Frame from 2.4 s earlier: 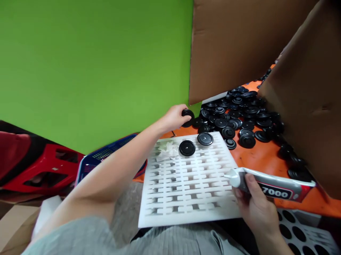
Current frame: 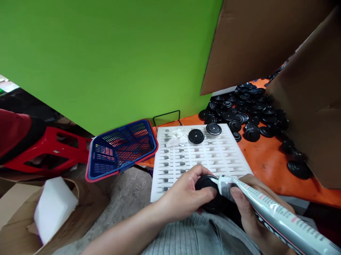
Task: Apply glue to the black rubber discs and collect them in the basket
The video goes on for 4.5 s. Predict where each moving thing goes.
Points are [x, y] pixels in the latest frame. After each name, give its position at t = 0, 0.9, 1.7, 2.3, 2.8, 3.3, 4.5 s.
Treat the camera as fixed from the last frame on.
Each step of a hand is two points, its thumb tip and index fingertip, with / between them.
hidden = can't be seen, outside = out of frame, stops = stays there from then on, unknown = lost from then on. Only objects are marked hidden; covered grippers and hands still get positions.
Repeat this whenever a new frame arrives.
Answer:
silver 7000 glue tube: [274, 215] [277, 215] [278, 216] [280, 217] [276, 217] [297, 209] hidden
black rubber disc: [210, 193] [211, 194] [212, 193] [211, 191] [211, 187] [214, 166] [218, 146]
left hand: [217, 193]/[214, 181] [221, 191]/[212, 181] [219, 191]/[219, 179] [220, 190]/[216, 178] [224, 183]/[217, 174] [226, 162]/[224, 154] [227, 137]/[226, 132]
right hand: [233, 191]/[232, 195] [235, 192]/[235, 198] [239, 191]/[237, 194] [245, 195]/[246, 201] [246, 193]/[252, 207] [254, 182]/[256, 184] unknown

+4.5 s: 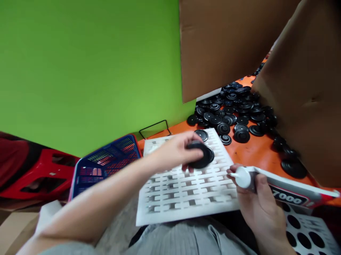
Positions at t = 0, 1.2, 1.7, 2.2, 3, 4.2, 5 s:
silver 7000 glue tube: hidden [259, 240] [259, 248] [260, 250] [252, 251] [251, 252] [244, 252]
black rubber disc: [198, 155] [193, 216] [194, 215] [196, 214] [195, 214] [192, 210] [190, 207]
left hand: [203, 151]/[204, 144] [202, 225]/[204, 206] [202, 213]/[199, 200] [205, 216]/[204, 199] [200, 212]/[201, 199] [198, 208]/[199, 193] [194, 205]/[192, 188]

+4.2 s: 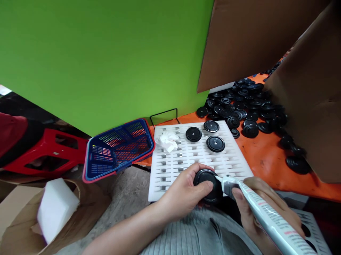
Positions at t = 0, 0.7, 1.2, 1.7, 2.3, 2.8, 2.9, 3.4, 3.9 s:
silver 7000 glue tube: [270, 217] [263, 218] [252, 220] [274, 178] [272, 173] [272, 173] [272, 172] [269, 192] [269, 205]
black rubber disc: [208, 186] [205, 183] [203, 181] [179, 127] [178, 130] stops
black rubber disc: [202, 112] [202, 112] [202, 112] [202, 112] [205, 109] [213, 107] [219, 107] [203, 183] [204, 194]
left hand: [215, 184]/[213, 173] [211, 182]/[207, 168] [212, 179]/[205, 167] [179, 129]/[183, 121] [208, 113]/[206, 111] [213, 111]/[215, 111] [219, 110]/[218, 109] [209, 188]/[209, 176] [213, 199]/[213, 186]
right hand: [237, 189]/[242, 204] [235, 190]/[240, 206] [233, 194]/[232, 204] [249, 168]/[248, 162] [250, 165]/[249, 163] unknown

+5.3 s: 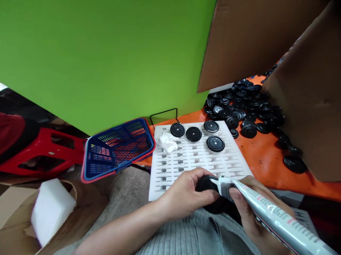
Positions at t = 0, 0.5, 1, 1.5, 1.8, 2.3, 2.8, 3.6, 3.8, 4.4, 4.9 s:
silver 7000 glue tube: [276, 216] [273, 215] [271, 215] [269, 215] [269, 217] [268, 217] [265, 220] [252, 222] [282, 208] [256, 148] [250, 152]
black rubber disc: [210, 193] [211, 193] [210, 193] [210, 193] [208, 192] [207, 190] [206, 188] [205, 184] [201, 167] [194, 155] [158, 164]
left hand: [220, 198]/[219, 183] [218, 191]/[218, 181] [219, 194]/[216, 180] [216, 191]/[216, 179] [215, 191]/[212, 178] [215, 187]/[212, 178] [213, 188]/[210, 177] [213, 183]/[206, 170] [209, 170]/[205, 158] [197, 153]/[193, 144] [156, 160]/[160, 155]
right hand: [234, 191]/[232, 193] [234, 189]/[234, 197] [236, 190]/[240, 201] [235, 190]/[236, 195] [238, 192]/[239, 198] [237, 193]/[241, 202] [239, 193]/[243, 210] [232, 198]/[236, 211] [236, 189]/[240, 189] [250, 143]/[249, 150] [246, 158]/[250, 167]

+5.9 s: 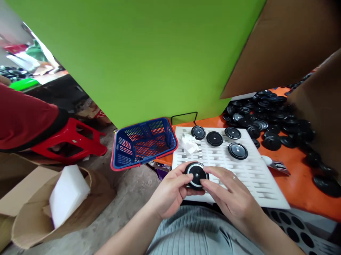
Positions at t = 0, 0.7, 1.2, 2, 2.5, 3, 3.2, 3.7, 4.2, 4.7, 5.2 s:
black rubber disc: [238, 151] [238, 151] [238, 151] [185, 172] [192, 174] [202, 176] [204, 178] [201, 175] [160, 136] stops
black rubber disc: [196, 176] [196, 168] [162, 144] stops
black rubber disc: [215, 139] [215, 139] [215, 139] [215, 139] [215, 139] [215, 139] [215, 139] [215, 139] [214, 138] [209, 155] [184, 169]
thin silver ring: [196, 176] [196, 168] [162, 144] stops
thin silver ring: hidden hidden hidden hidden [196, 168] [202, 176] [204, 178] [201, 175] [160, 136] stops
left hand: [195, 174]/[199, 165] [192, 164]/[196, 154] [165, 145]/[167, 142] [175, 161]/[186, 161] [181, 162]/[193, 161] [200, 176]/[204, 163] [203, 179]/[204, 163] [200, 169]/[205, 166] [164, 131]/[162, 132] [189, 156]/[187, 144] [181, 166]/[183, 160]
right hand: [214, 189]/[202, 184] [224, 169]/[220, 160] [231, 155]/[240, 142] [203, 164]/[202, 167] [213, 174]/[205, 171] [218, 174]/[210, 166] [211, 170]/[206, 172] [209, 173]/[206, 173] [211, 144]/[211, 129] [206, 161]/[207, 140] [205, 168]/[203, 172]

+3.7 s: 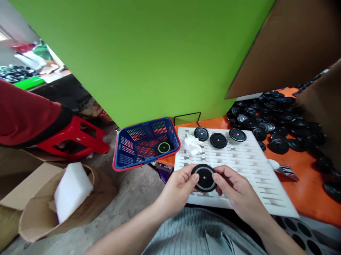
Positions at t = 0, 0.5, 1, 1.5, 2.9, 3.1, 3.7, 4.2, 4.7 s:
black rubber disc: [204, 178] [162, 136] stops
black rubber disc: [201, 133] [201, 133] [201, 133] [201, 133] [201, 133] [201, 133] [198, 135] [203, 134] [187, 175]
black rubber disc: [218, 140] [217, 140] [213, 157] [187, 171] [206, 179] [200, 173] [148, 151] stops
thin silver ring: [204, 178] [162, 136] stops
thin silver ring: hidden hidden hidden hidden [206, 179] [200, 173] [148, 151] stops
left hand: [204, 173]/[209, 169] [166, 131]/[164, 132] [193, 159]/[190, 145] [183, 168]/[186, 162] [207, 181]/[210, 172] [205, 182]/[202, 174] [149, 151]/[149, 149] [200, 177]/[201, 170] [185, 165]/[190, 162]
right hand: [213, 176]/[209, 176] [214, 146]/[214, 130] [210, 164]/[211, 142] [208, 170]/[206, 174] [212, 174]/[212, 180] [208, 170]/[207, 175] [205, 143]/[193, 128] [206, 141]/[201, 130] [205, 163]/[202, 159]

